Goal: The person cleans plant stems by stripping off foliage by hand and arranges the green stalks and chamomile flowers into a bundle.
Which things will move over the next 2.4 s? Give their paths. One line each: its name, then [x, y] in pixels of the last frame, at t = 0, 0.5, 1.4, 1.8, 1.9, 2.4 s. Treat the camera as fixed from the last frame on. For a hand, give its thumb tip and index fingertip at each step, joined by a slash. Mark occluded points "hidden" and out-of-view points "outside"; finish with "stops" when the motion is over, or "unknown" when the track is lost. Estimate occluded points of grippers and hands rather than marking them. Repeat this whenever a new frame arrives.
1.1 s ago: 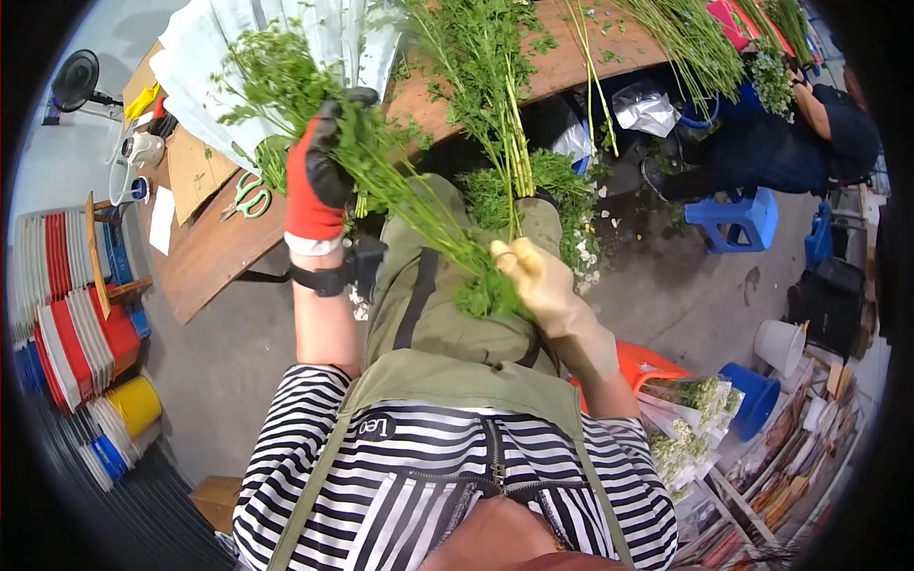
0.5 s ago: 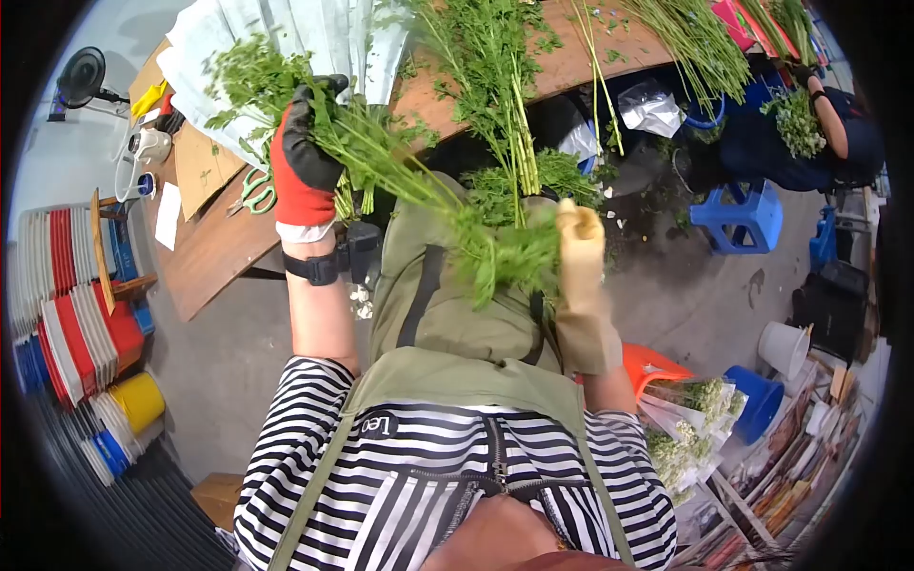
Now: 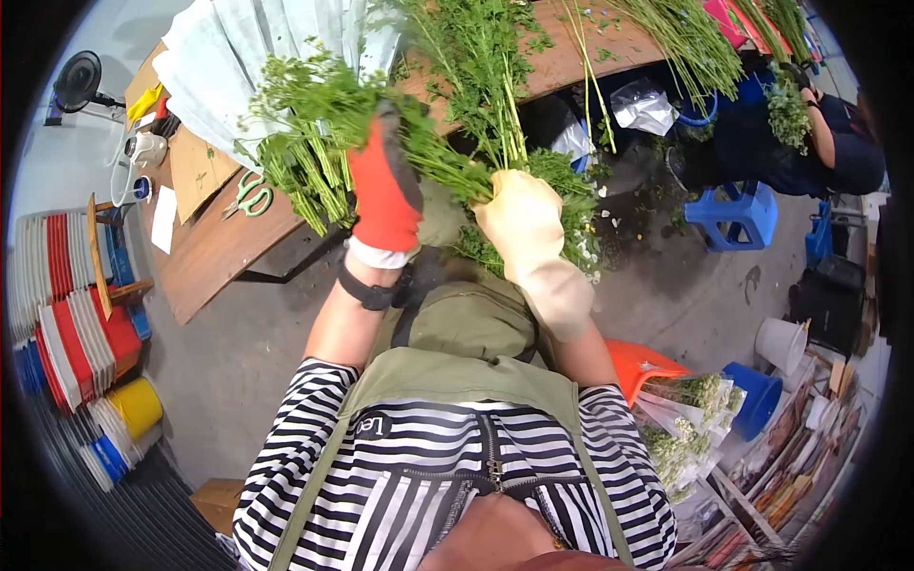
leafy green chamomile stems: [411, 140] [343, 151] [395, 111] [387, 121] [384, 122] [349, 159]
left hand: [370, 118]/[378, 103] [247, 106]/[260, 83] [398, 121]/[422, 108] [395, 123]/[420, 112] [393, 123]/[418, 113] [280, 114]/[297, 105]
right hand: [476, 197]/[497, 188] [579, 243]/[590, 242] [488, 235]/[495, 196] [513, 213]/[519, 202] [517, 213]/[529, 202] [627, 252]/[625, 251]

